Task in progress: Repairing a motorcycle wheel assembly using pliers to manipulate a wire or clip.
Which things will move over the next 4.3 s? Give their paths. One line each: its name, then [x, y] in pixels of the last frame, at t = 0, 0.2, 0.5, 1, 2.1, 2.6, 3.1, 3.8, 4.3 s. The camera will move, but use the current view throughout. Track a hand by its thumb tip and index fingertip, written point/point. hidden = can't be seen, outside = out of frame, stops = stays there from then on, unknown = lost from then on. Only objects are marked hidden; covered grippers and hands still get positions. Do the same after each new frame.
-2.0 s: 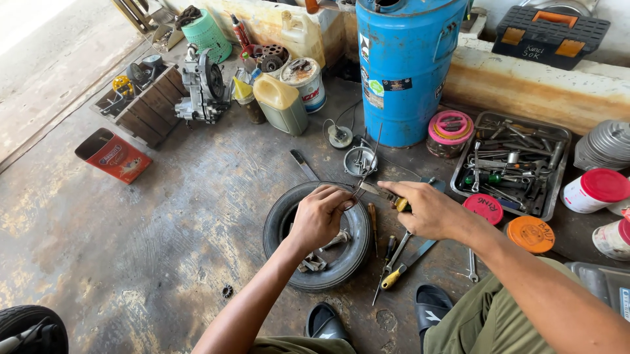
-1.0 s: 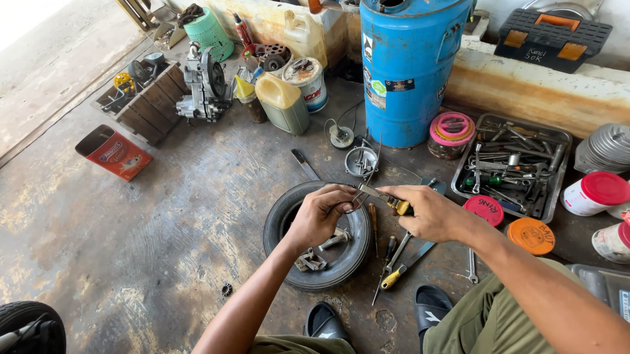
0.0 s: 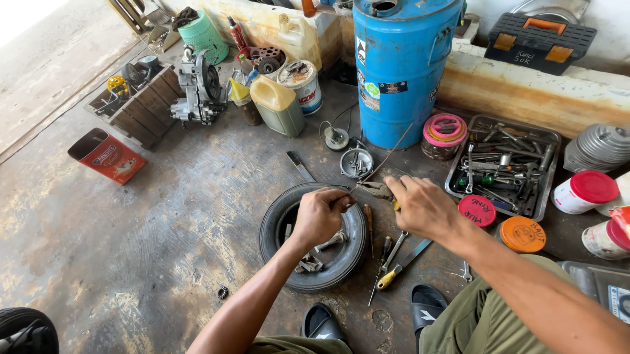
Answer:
pliers with yellow and green handles: [394, 199] [393, 197] [391, 203] [394, 203] [396, 201] [401, 196] [394, 211] [389, 215] [385, 217]
thin bent metal wire: [357, 186] [356, 188] [355, 184] [358, 189] [358, 188] [362, 195] [331, 184] [323, 187] [321, 183]
left hand: [349, 201]/[352, 201] [349, 202]/[351, 200] [350, 197]/[351, 197] [350, 202]/[355, 206] [353, 202]/[357, 203] [357, 206]/[359, 204] [326, 189]/[329, 183] [333, 203]/[334, 193] [326, 195]/[319, 194]
right hand: [404, 198]/[388, 176] [407, 191]/[387, 172] [397, 216]/[373, 191] [399, 212]/[372, 188] [406, 212]/[377, 190] [410, 202]/[383, 178] [406, 224]/[387, 224] [402, 231]/[382, 228] [395, 231]/[375, 222]

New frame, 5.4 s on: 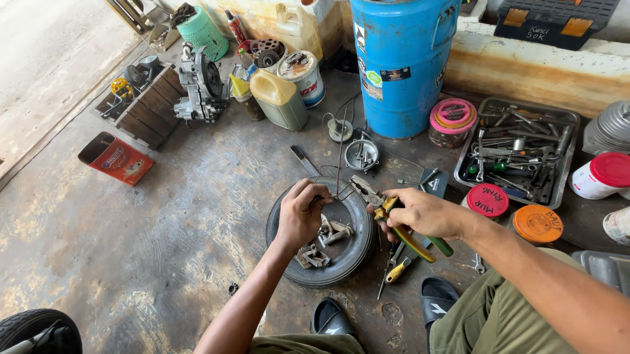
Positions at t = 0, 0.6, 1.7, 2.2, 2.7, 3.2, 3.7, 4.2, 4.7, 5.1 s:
pliers with yellow and green handles: [385, 209] [389, 211] [399, 205] [387, 208] [379, 206] [375, 213] [376, 214] [376, 218] [376, 219] [382, 209]
thin bent metal wire: [336, 189] [339, 194] [339, 195] [338, 199] [337, 193] [324, 195] [323, 197] [322, 199] [319, 200] [331, 202]
left hand: [332, 193]/[327, 196] [333, 198]/[336, 203] [340, 207]/[334, 211] [332, 207]/[332, 212] [338, 197]/[336, 197] [327, 198]/[325, 200] [325, 203]/[325, 201] [323, 205]/[323, 204] [320, 203]/[321, 206] [328, 203]/[327, 208]
right hand: [391, 221]/[375, 207] [399, 227]/[380, 223] [407, 220]/[382, 207] [396, 226]/[374, 219] [378, 226]/[364, 205] [380, 234]/[356, 220] [382, 228]/[366, 202] [384, 229]/[362, 215] [383, 230]/[365, 211] [383, 224]/[369, 203]

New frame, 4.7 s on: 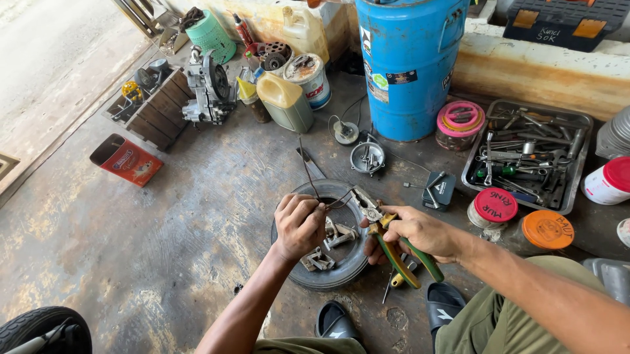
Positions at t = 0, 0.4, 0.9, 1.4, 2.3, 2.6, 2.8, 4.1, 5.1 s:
pliers with yellow and green handles: [381, 222] [388, 213] [390, 204] [390, 212] [387, 209] [383, 214] [377, 218] [372, 220] [384, 208]
thin bent metal wire: [324, 204] [335, 206] [337, 202] [328, 202] [344, 204] [336, 195] [329, 189] [329, 190] [344, 198]
left hand: [325, 207]/[325, 210] [332, 207]/[331, 211] [332, 205]/[330, 213] [319, 203]/[320, 214] [349, 206]/[339, 199] [336, 193]/[343, 190] [328, 193]/[335, 187] [326, 195]/[334, 187] [340, 206]/[340, 215]
right hand: [388, 235]/[370, 214] [388, 228]/[374, 206] [392, 213]/[393, 193] [393, 225]/[376, 202] [386, 222]/[372, 212] [384, 230]/[366, 215] [376, 235]/[364, 212] [376, 227]/[361, 223] [391, 210]/[380, 192]

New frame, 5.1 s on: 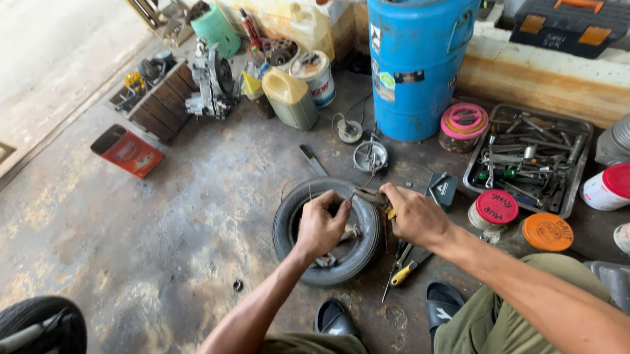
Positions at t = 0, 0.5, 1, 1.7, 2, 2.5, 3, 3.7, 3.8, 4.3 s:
pliers with yellow and green handles: [389, 207] [399, 216] [388, 219] [385, 219] [384, 220] [377, 224] [373, 221] [384, 210] stops
thin bent metal wire: [350, 196] [338, 199] [328, 187] [330, 188] [333, 186] [340, 195] [341, 192] [350, 196] stops
left hand: [347, 203]/[347, 212] [333, 198]/[337, 204] [324, 183]/[328, 186] [327, 179]/[331, 179] [332, 181]/[334, 183] [341, 166]/[343, 170] [340, 164]/[342, 168] [349, 198]/[354, 196] stops
right hand: [395, 210]/[385, 191] [392, 230]/[385, 219] [382, 233]/[377, 226] [382, 228]/[376, 221] [380, 232]/[372, 221] [380, 235]/[371, 208] [377, 230]/[363, 204] [375, 222]/[372, 207] [376, 220]/[374, 207] [381, 219]/[381, 201]

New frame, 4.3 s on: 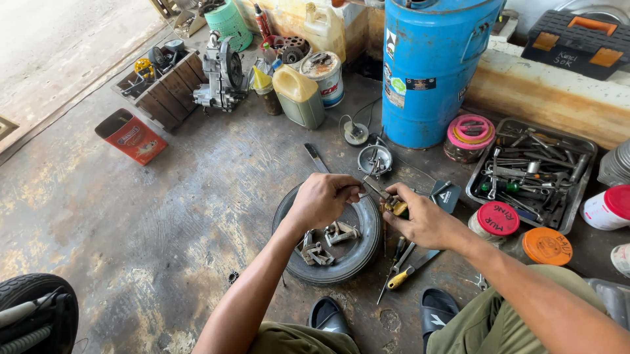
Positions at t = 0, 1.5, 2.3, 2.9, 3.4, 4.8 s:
pliers with yellow and green handles: [394, 206] [400, 200] [399, 207] [396, 203] [406, 207] [410, 203]
left hand: [355, 191]/[362, 190] [355, 201]/[359, 201] [366, 194]/[364, 195] [360, 196]/[361, 199] [360, 200]/[362, 198] [366, 201]/[372, 199]
right hand: [387, 216]/[387, 198] [388, 211]/[387, 201] [390, 212]/[387, 202] [394, 218]/[390, 201] [395, 220]/[392, 212] [398, 214]/[395, 206]

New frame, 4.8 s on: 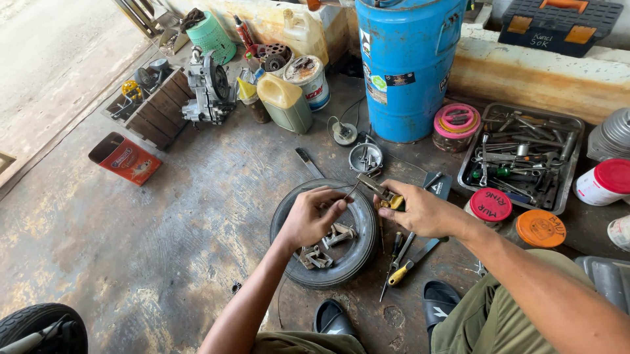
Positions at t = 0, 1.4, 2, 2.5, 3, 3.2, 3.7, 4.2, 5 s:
left hand: [345, 202]/[353, 200] [340, 202]/[345, 196] [342, 204]/[348, 201] [343, 208]/[346, 203] [342, 209]/[351, 205] [342, 212]/[351, 207] [336, 209]/[344, 202] [331, 210]/[341, 211] [334, 214]/[344, 215]

